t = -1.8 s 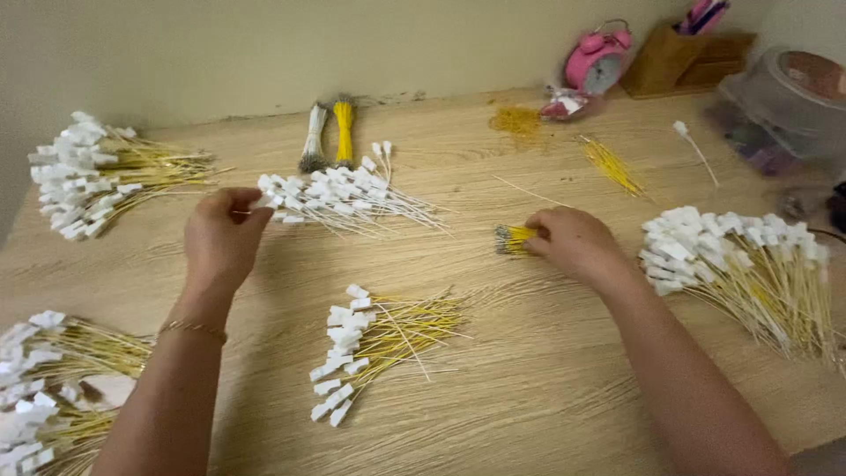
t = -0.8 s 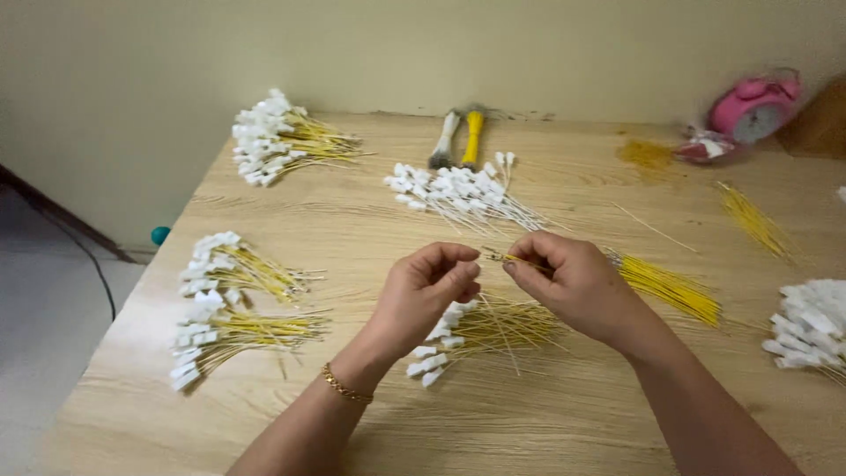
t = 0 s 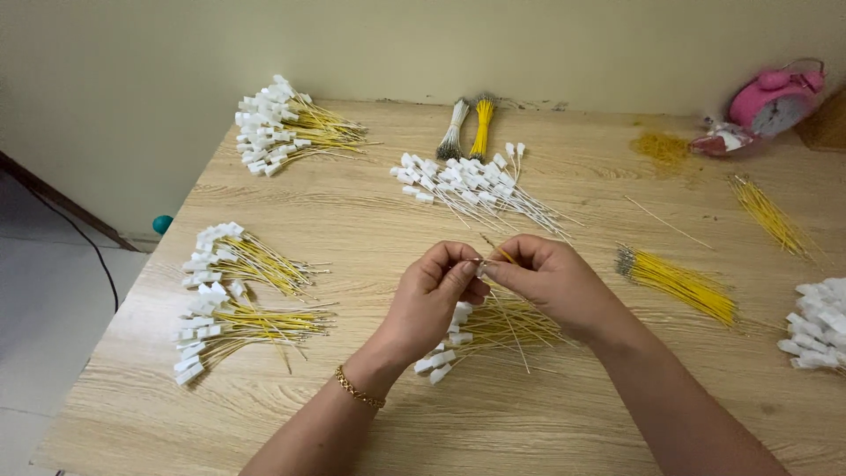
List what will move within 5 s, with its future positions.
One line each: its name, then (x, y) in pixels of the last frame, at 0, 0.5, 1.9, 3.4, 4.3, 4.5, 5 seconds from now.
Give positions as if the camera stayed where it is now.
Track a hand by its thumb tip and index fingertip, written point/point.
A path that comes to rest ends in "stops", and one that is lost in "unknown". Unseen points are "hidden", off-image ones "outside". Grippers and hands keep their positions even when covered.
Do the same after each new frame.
white connector with wire: (477, 267) (475, 265) hidden (426, 296) stops
white connector with wire: hidden hidden hidden (425, 213) (464, 275) (464, 275) (476, 282)
small bunch of yellow wires: (506, 255) (518, 261) (507, 258) (513, 237) (504, 271) (501, 270) (502, 277)
left hand: (466, 262)/(475, 261) (459, 254)/(468, 251) (455, 278)/(454, 275) (422, 219)/(421, 206) (446, 267)/(457, 259) (445, 267)/(457, 259) (459, 275)/(467, 274)
right hand: (488, 273)/(489, 269) (498, 277)/(502, 272) (512, 268)/(500, 270) (500, 247)/(501, 241) (497, 282)/(495, 281) (495, 280)/(489, 279) (497, 286)/(497, 287)

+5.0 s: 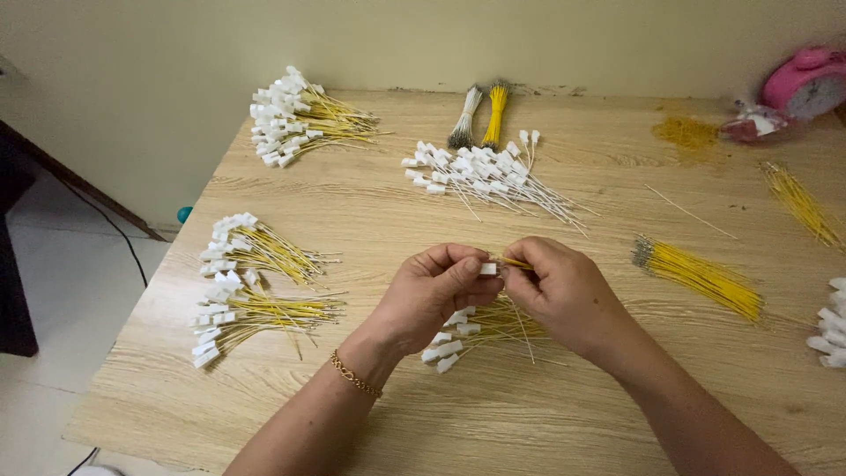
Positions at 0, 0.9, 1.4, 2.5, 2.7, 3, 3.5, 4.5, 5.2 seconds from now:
white connector with wire: hidden (432, 187) (468, 237) (487, 269) (486, 267) (495, 271) (477, 270) hidden hidden
white connector with wire: hidden hidden hidden hidden hidden hidden hidden (442, 203) (470, 266)
small bunch of yellow wires: (514, 263) (524, 239) (515, 246) (520, 270) (537, 259) (529, 266) (503, 279) (518, 233) (508, 273)
left hand: (470, 261)/(479, 260) (440, 214)/(436, 207) (461, 248)/(471, 234) (472, 268)/(479, 253) (471, 267)/(477, 252) (484, 268)/(487, 257) (434, 200)/(434, 182) (437, 207)/(445, 194) (454, 259)/(463, 253)
right hand: (509, 272)/(510, 273) (526, 252)/(523, 242) (505, 256)/(501, 251) (518, 277)/(509, 278) (524, 273)/(518, 270) (511, 275)/(515, 277) (510, 285)/(499, 288) (504, 241)/(497, 235) (506, 279)/(502, 282)

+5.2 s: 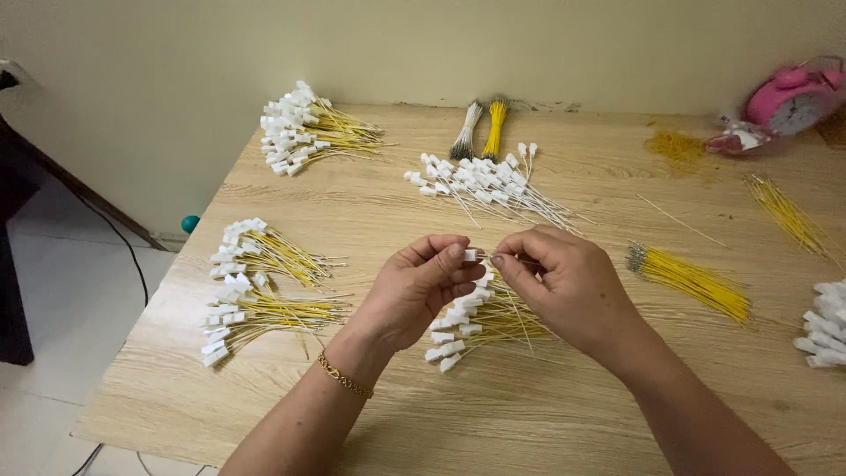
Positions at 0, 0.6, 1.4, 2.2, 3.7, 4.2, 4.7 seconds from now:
white connector with wire: (471, 255) (482, 264) (479, 274) (490, 281) hidden hidden hidden
white connector with wire: hidden hidden (410, 187) (405, 154) (490, 261) stops
small bunch of yellow wires: hidden hidden hidden (657, 274) (522, 249) stops
left hand: (455, 247)/(464, 243) (469, 257)/(474, 251) (401, 193)/(404, 173) (402, 164)/(404, 148) (484, 257)/(487, 251) (471, 253)/(481, 250) (470, 255)/(478, 252)
right hand: (504, 262)/(499, 266) (508, 266)/(503, 266) (504, 287)/(501, 291) (663, 278)/(666, 277) (508, 267)/(503, 265) (510, 263)/(509, 261) (510, 267)/(508, 271)

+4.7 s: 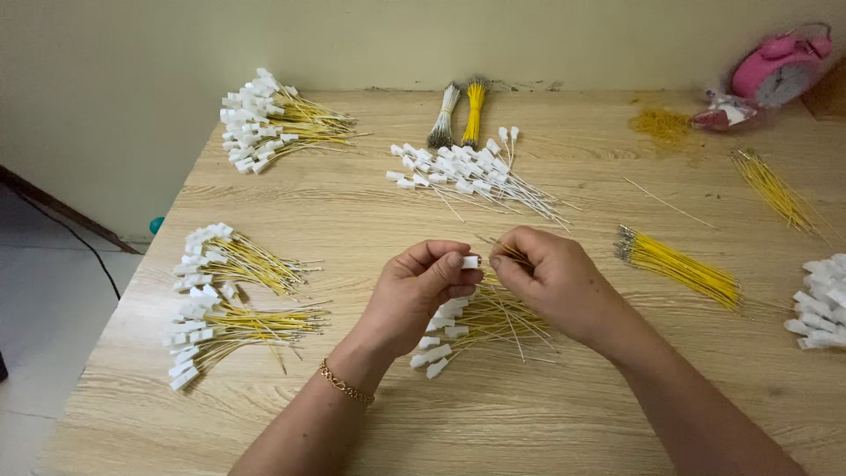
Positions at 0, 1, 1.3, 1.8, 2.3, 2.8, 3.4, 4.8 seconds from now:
white connector with wire: hidden hidden (412, 182) (444, 240) (455, 264) (467, 269) hidden hidden
small bunch of yellow wires: (509, 251) (521, 233) (526, 228) (504, 236) (507, 264) (510, 258) (483, 258) (484, 247)
left hand: (454, 255)/(463, 250) (418, 200)/(418, 186) (417, 190)/(415, 176) (434, 234)/(441, 228) (433, 255)/(447, 250) (447, 255)/(458, 253) (449, 244)/(454, 235) (434, 239)/(450, 238)
right hand: (497, 268)/(495, 271) (524, 245)/(520, 239) (511, 241)/(506, 231) (491, 246)/(485, 242) (498, 275)/(495, 272) (503, 276)/(497, 272) (493, 273)/(486, 277) (496, 249)/(483, 254)

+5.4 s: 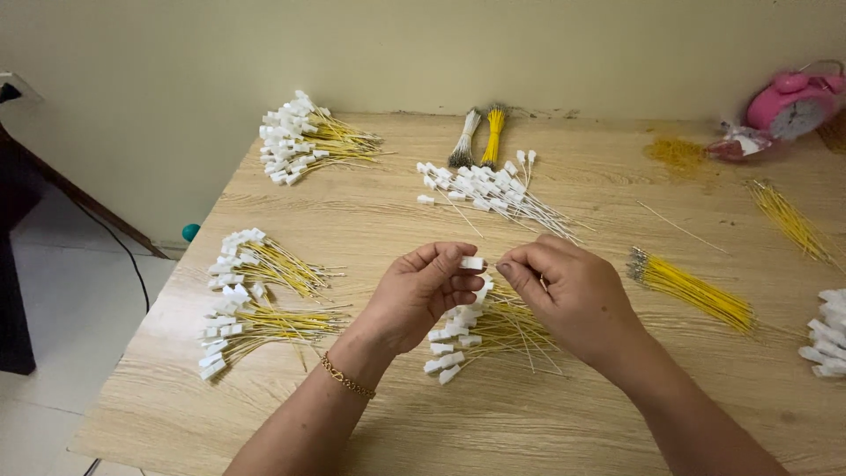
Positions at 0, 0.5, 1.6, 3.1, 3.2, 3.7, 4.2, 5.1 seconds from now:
white connector with wire: (424, 200) (424, 200) (421, 211) (479, 263) (477, 266) (481, 278) (482, 274) (457, 271)
small bunch of yellow wires: hidden hidden (662, 278) (516, 260) (511, 261) (506, 261) (504, 269) (504, 270)
left hand: (450, 247)/(469, 250) (461, 253)/(476, 259) (420, 220)/(418, 209) (477, 268)/(479, 256) (476, 268)/(480, 257) (477, 278)/(481, 274) (475, 274)/(477, 278) (447, 266)/(458, 265)
right hand: (510, 264)/(507, 274) (514, 276)/(506, 274) (666, 271)/(673, 271) (510, 274)/(505, 272) (499, 280)/(498, 273) (496, 268)/(492, 279) (491, 279)/(497, 281) (489, 277)/(490, 289)

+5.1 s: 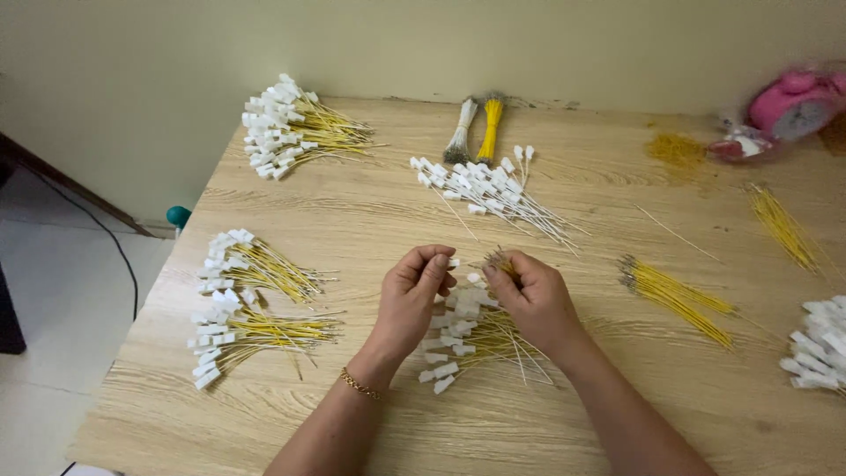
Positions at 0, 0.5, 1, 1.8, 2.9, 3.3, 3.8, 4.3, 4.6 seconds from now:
white connector with wire: (452, 263) (444, 270) (449, 268) (490, 259) (518, 273) (482, 317) hidden hidden hidden
small bunch of yellow wires: (504, 264) (502, 283) (520, 282) (560, 232) (575, 248) (510, 311) (494, 321) (526, 263) (523, 193)
left hand: (442, 259)/(453, 257) (429, 263)/(443, 263) (437, 275)/(442, 268) (473, 262)/(482, 241) (500, 272)/(505, 257) (472, 319)/(478, 311) (407, 219)/(411, 210) (417, 229)/(415, 221) (421, 237)/(418, 230)
right hand: (487, 272)/(488, 283) (491, 278)/(490, 278) (502, 281)/(503, 274) (558, 250)/(548, 245) (573, 268)/(569, 267) (508, 330)/(506, 320) (495, 335)/(493, 338) (516, 270)/(516, 274) (502, 203)/(508, 216)

